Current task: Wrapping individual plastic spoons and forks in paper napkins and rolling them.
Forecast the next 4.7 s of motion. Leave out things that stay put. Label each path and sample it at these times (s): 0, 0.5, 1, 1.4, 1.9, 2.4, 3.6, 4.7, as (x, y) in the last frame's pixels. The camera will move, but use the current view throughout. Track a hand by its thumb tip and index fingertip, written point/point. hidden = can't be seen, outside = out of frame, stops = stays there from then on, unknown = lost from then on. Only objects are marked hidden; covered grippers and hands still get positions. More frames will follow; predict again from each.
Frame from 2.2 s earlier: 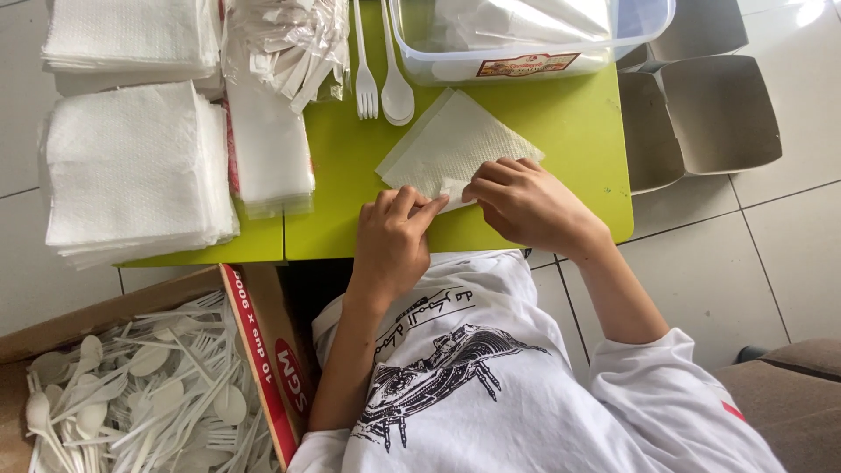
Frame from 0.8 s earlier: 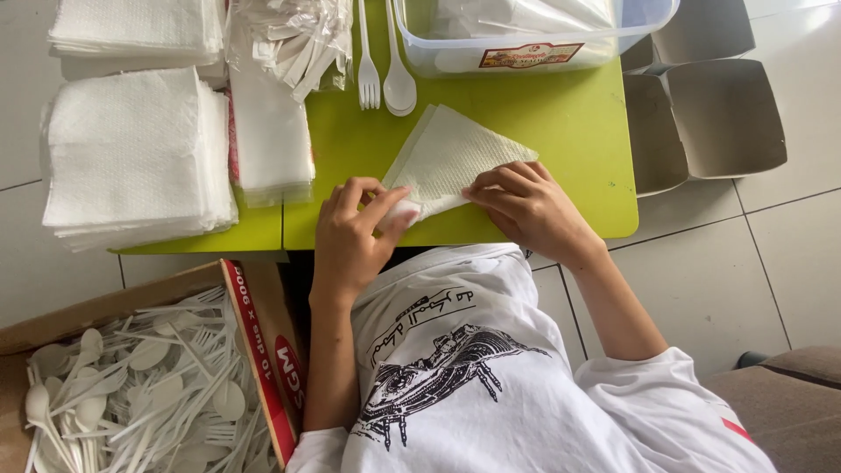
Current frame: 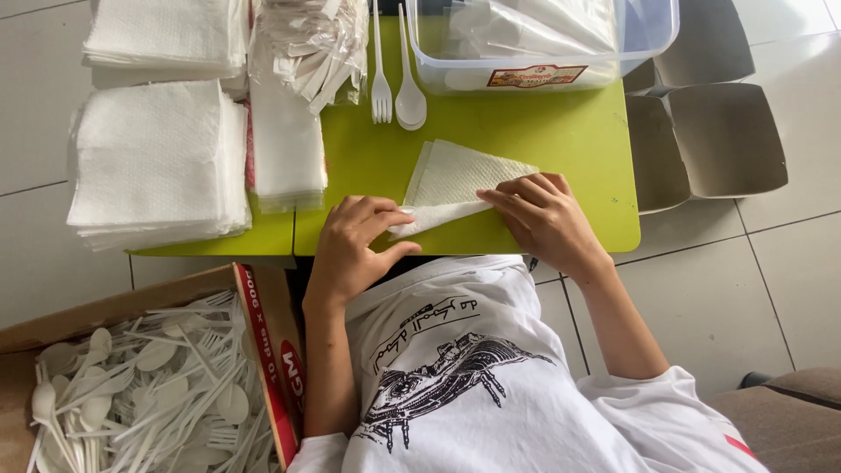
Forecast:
napkin-wrapped spoon and fork: (459, 192) (453, 193) (453, 198) (450, 195) (446, 193) (448, 200) (440, 199) (438, 208)
left hand: (419, 245)/(411, 222) (407, 223)/(401, 209) (399, 228)/(396, 213) (391, 213)/(383, 200) (390, 216)/(380, 196) (383, 205)/(385, 198) (380, 228)/(380, 205) (383, 226)/(388, 203)
right hand: (498, 207)/(479, 193) (504, 204)/(482, 198) (495, 204)/(483, 199) (488, 207)/(485, 202) (494, 204)/(491, 201) (499, 204)/(496, 201) (502, 196)/(493, 189) (506, 194)/(499, 190)

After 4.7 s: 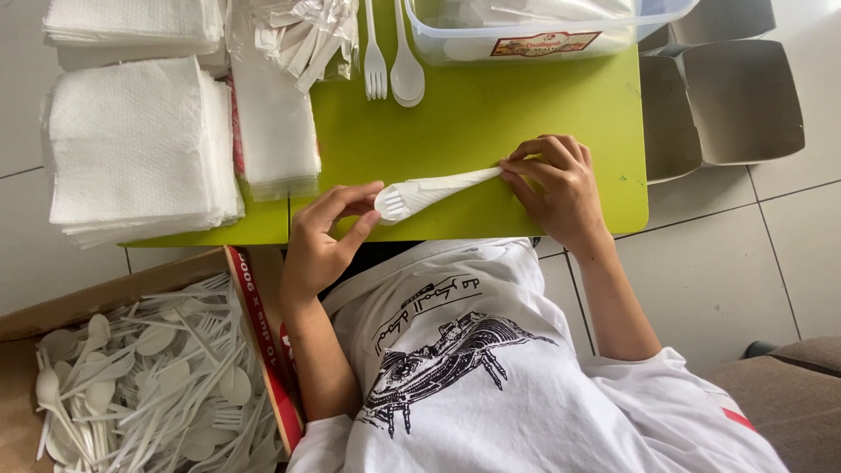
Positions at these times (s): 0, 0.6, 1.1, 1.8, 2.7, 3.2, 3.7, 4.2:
napkin-wrapped spoon and fork: (436, 189) (423, 218) (397, 209) (440, 178) (535, 73) (550, 65) (543, 71) (543, 71)
left hand: (379, 210)/(384, 185) (356, 213)/(357, 192) (330, 203)/(327, 204) (384, 181)/(379, 179) (472, 88)/(480, 80) (480, 76)/(490, 68) (557, 407)/(598, 404) outside
right hand: (508, 174)/(501, 170) (500, 219)/(491, 214) (478, 220)/(473, 206) (515, 185)/(511, 178) (616, 70)/(603, 62) (633, 77)/(625, 50) (522, 154)/(512, 133) (158, 331)/(157, 326)

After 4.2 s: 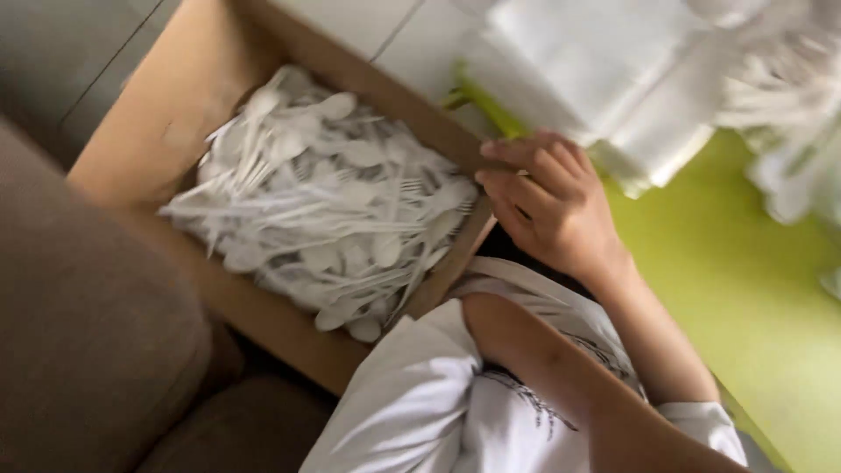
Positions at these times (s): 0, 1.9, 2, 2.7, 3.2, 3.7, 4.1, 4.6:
white plastic spoon: hidden (776, 170) (783, 167) (778, 184) (793, 184) (727, 313) (708, 285) (648, 246)
white plastic fork: (737, 143) (737, 143) (737, 143) (730, 142) (740, 155) (669, 289) (645, 263) (626, 237)
right hand: (485, 183)/(484, 178) (727, 199)/(751, 181) (738, 197)/(757, 177) (752, 214)/(748, 208) (776, 213)/(768, 211) (742, 336)/(732, 297) (692, 321)/(760, 256) (646, 293)/(616, 285)

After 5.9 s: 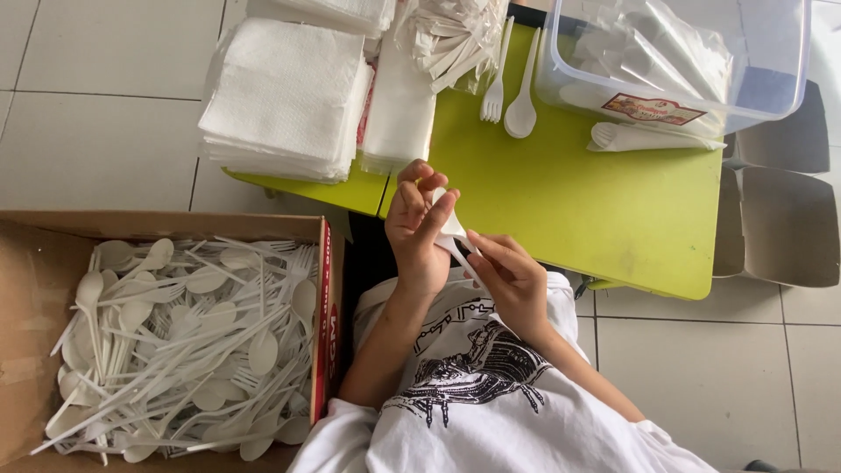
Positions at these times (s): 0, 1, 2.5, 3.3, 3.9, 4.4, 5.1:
white plastic spoon: (455, 230) (434, 225) (526, 192) (519, 187) (518, 190) (518, 189) (735, 194)
white plastic fork: (452, 248) (468, 246) (532, 192) (522, 187) (521, 189) (521, 188) (740, 197)
white paper napkin: (281, 89) (281, 89) (281, 89) (282, 79) (271, 83) (274, 86) (487, 142)
left hand: (447, 199)/(420, 224) (412, 211)/(383, 196) (317, 87)/(269, 54) (299, 98)/(294, 92) (339, 113)/(309, 97) (333, 112)/(315, 114) (499, 205)/(501, 197)
right hand: (474, 258)/(471, 234) (490, 262)/(475, 227) (530, 229)/(513, 216) (524, 227)/(504, 207) (523, 227)/(503, 207) (523, 228)/(503, 209) (687, 230)/(686, 209)

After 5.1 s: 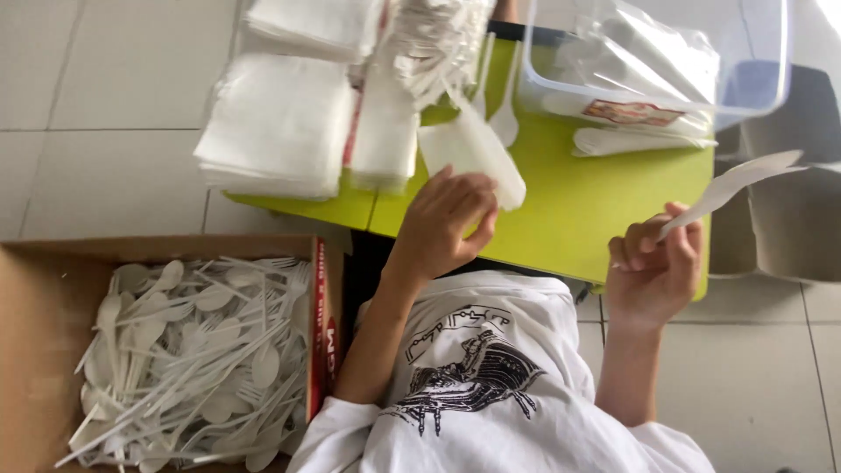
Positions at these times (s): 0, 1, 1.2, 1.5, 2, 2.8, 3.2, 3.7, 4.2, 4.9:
white plastic spoon: (720, 192) (621, 196) (583, 190) (527, 225) (529, 245) (524, 247) (535, 243) (546, 241) stops
white plastic fork: (724, 194) (622, 200) (584, 194) (525, 221) (529, 245) (524, 247) (535, 242) (546, 240) stops
white paper napkin: (473, 155) (528, 209) (533, 208) (540, 204) stops
left hand: (489, 214)/(488, 206) (510, 245)/(507, 217) (519, 229)/(513, 194) (508, 235)/(519, 216) (518, 248)/(526, 232) (506, 246)/(511, 241) (513, 245)/(528, 239) (524, 245)/(539, 240) stops
right hand: (676, 230)/(673, 209) (624, 232)/(611, 214) (596, 233)/(595, 198) (581, 249)/(553, 223) (549, 253)/(541, 245) (570, 257)/(566, 253) (584, 252)/(582, 244) (612, 248)/(605, 240) (608, 248)/(600, 242) (604, 250)/(598, 244)

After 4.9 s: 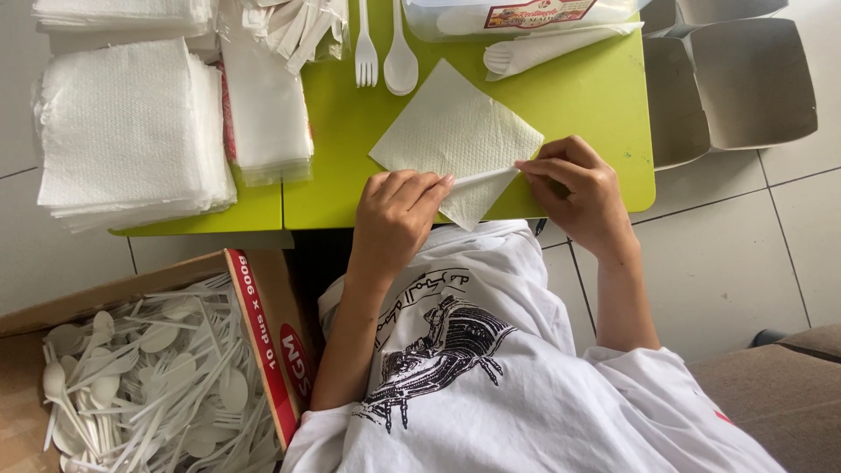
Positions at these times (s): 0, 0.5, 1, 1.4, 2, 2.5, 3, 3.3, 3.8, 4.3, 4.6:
white plastic spoon: (463, 181) (460, 183) (453, 188) (444, 191) (443, 191) (443, 189) (441, 189) (430, 192) (430, 178) stops
white plastic fork: (463, 180) (460, 182) (453, 187) (444, 191) (443, 191) (443, 189) (441, 189) (426, 193) (428, 178) stops
left hand: (443, 189)/(450, 184) (431, 199)/(450, 181) (431, 208)/(453, 183) (422, 207)/(443, 165) (419, 211)/(448, 186) (449, 200)/(445, 181) (436, 195)/(437, 185) (420, 207)/(413, 190) (412, 180)/(401, 176) (408, 167)/(392, 163) (424, 186)/(414, 167)
right hand: (530, 174)/(523, 169) (504, 211)/(517, 165) (472, 230)/(459, 184) (469, 189)/(465, 190) (460, 160)/(462, 146) (465, 199)/(460, 182) (478, 186)/(463, 180) (474, 187)/(457, 182) (475, 180)/(455, 168) (469, 176)/(451, 163) (465, 179)/(463, 175)

